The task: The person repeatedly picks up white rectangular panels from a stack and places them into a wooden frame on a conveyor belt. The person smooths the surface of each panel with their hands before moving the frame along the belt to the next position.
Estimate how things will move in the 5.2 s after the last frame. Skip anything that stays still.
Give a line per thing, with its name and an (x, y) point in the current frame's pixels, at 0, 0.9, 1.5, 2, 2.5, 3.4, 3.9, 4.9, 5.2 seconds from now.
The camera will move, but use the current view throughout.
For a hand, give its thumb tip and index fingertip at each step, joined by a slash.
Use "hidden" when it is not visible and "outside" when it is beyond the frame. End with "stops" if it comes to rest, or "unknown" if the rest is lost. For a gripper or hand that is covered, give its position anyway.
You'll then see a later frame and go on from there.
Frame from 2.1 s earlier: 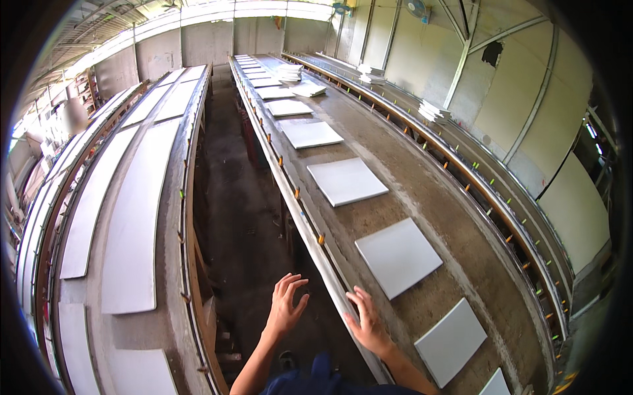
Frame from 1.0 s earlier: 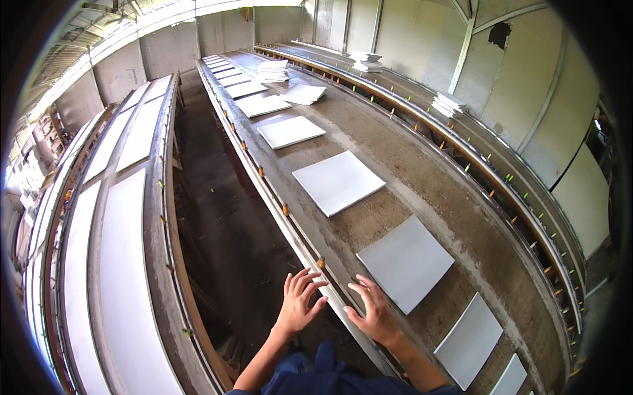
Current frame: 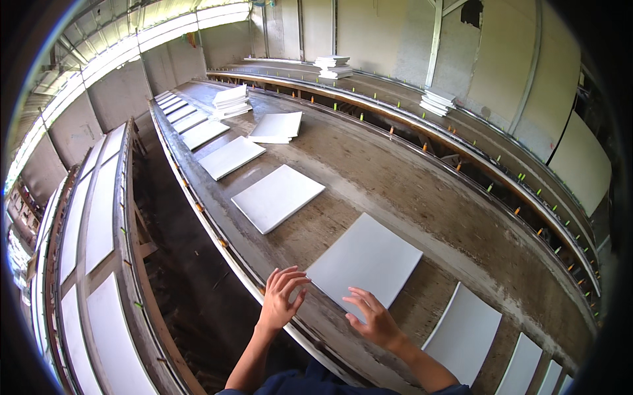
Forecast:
white rectangular panel: (277, 124) (277, 124) (277, 124) (277, 122) (264, 108) (329, 378) outside hidden hidden
left hand: (306, 292)/(308, 278) (231, 214)/(236, 204) (248, 144)/(250, 140) (263, 142)/(264, 146) (249, 145)/(253, 142) (303, 323)/(338, 315) (374, 364)/(403, 348) outside unknown
right hand: (349, 316)/(348, 299) (277, 224)/(279, 215) (300, 154)/(308, 149) (307, 132)/(314, 135) (288, 122)/(303, 124) outside outside unknown

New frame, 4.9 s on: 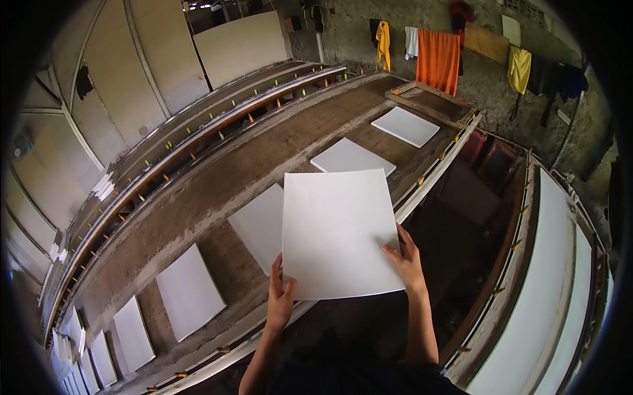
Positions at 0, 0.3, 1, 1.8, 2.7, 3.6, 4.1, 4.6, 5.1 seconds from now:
white rectangular panel: (339, 235) (380, 199) (428, 131) (456, 100) (434, 101) (437, 109) stops
left hand: (294, 281)/(280, 255) (335, 246)/(321, 223) (407, 162)/(393, 149) (450, 121)/(436, 109) (442, 112)/(435, 108) (432, 121)/(427, 120) (433, 122)/(426, 119) (432, 124)/(426, 119) (432, 128)/(426, 122)
right hand: (382, 248)/(391, 226) (411, 216)/(415, 199) (447, 147)/(448, 139) (466, 111)/(462, 108) (439, 93)/(435, 89) (435, 106)/(430, 103) (435, 106)/(429, 105) stops

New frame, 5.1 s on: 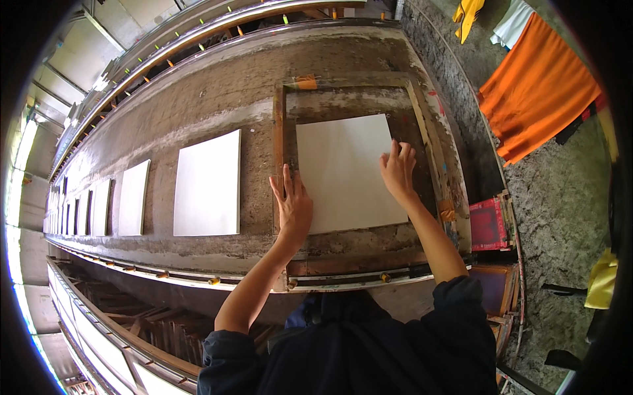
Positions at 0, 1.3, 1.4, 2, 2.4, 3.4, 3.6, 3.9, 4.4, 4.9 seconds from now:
wooden frame: (358, 178) (358, 178) (358, 178) (358, 178) (358, 178) (358, 178) (358, 178) (362, 170) (377, 137) (467, 150)
left hand: (300, 199)/(300, 181) (347, 147)/(336, 117) (344, 136)/(327, 110) (326, 132)/(306, 112) (357, 218)/(339, 170) (345, 204)/(324, 176) (312, 196)/(295, 165) (290, 195)/(271, 159) (285, 169)/(281, 136) (392, 157)/(407, 141)
right hand: (384, 156)/(395, 142) (350, 150)/(345, 124) (349, 139)/(344, 114) (373, 120)/(378, 108) (358, 202)/(367, 165) (370, 214)/(377, 176) (418, 191)/(438, 157) (429, 195)/(443, 158) (466, 178)/(484, 140) (518, 189)/(528, 163)

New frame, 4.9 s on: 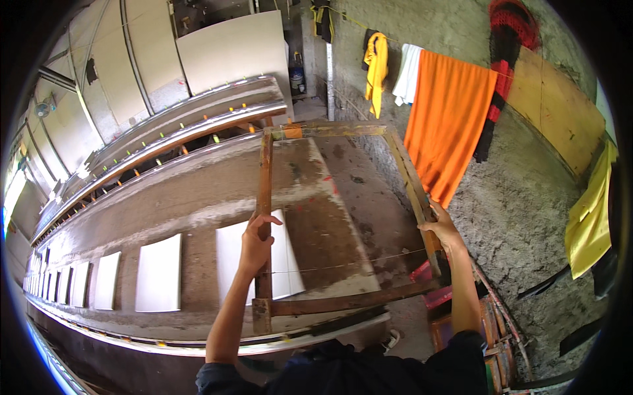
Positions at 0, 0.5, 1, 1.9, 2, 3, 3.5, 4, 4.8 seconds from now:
wooden frame: (341, 217) (399, 212) (377, 177) (331, 111) (321, 105) (252, 129) (264, 153) (271, 179) (270, 201)
left hand: (268, 241)/(275, 226) (350, 235)/(356, 227) (340, 206)/(343, 195) (313, 135)/(312, 129) (307, 128)/(307, 123) (287, 144)/(283, 138) (315, 141)/(311, 137) (313, 146)/(310, 144) (310, 167)/(307, 165)
right hand: (418, 228)/(426, 200) (455, 211)/(452, 189) (425, 171)/(418, 152) (364, 102)/(355, 90) (352, 97)/(342, 86) (244, 111)/(226, 109) (229, 136)/(211, 141) (219, 167)/(206, 178) (218, 187)/(208, 200)

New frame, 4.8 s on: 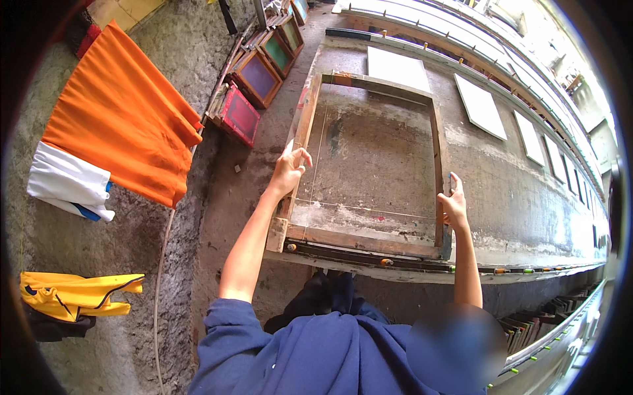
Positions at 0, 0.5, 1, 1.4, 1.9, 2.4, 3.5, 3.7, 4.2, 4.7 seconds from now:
wooden frame: (369, 168) (373, 164) (376, 163) (376, 165) (379, 171) (452, 164) stops
left hand: (299, 167)/(304, 163) (297, 166)/(302, 163) (306, 173)/(314, 168) (308, 175)/(317, 167) (327, 171)/(330, 161) (501, 275)/(503, 279) (545, 278)/(551, 275) (549, 274)/(555, 268) (567, 269)/(572, 262) (575, 275)/(575, 272)
right hand: (440, 198)/(452, 174) (438, 193)/(451, 167) (444, 199)/(456, 173) (446, 197)/(455, 173) (445, 202)/(454, 186) (512, 309)/(519, 301) (553, 288)/(557, 284) (559, 278)/(562, 274) (571, 270)/(574, 266) (579, 276)/(581, 272)

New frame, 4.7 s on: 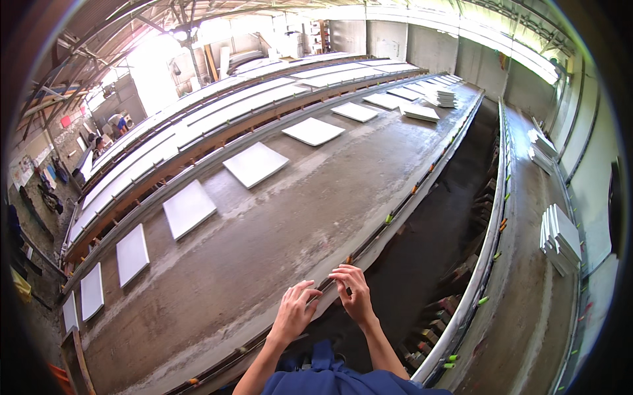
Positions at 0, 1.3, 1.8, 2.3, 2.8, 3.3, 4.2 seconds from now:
white rectangular panel: (419, 111) (419, 111) (419, 111) (419, 111) (410, 120) stops
left hand: (318, 303)/(319, 294) (420, 161)/(419, 156) (430, 144)/(429, 142) (432, 130)/(430, 129) (420, 126)/(414, 126) (423, 124)/(412, 127) (424, 127)/(410, 124)
right hand: (339, 283)/(333, 277) (435, 154)/(432, 150) (444, 142)/(441, 138) (442, 123)/(439, 119) (427, 119)/(423, 111) (421, 119)/(416, 114) (427, 112)/(418, 109)

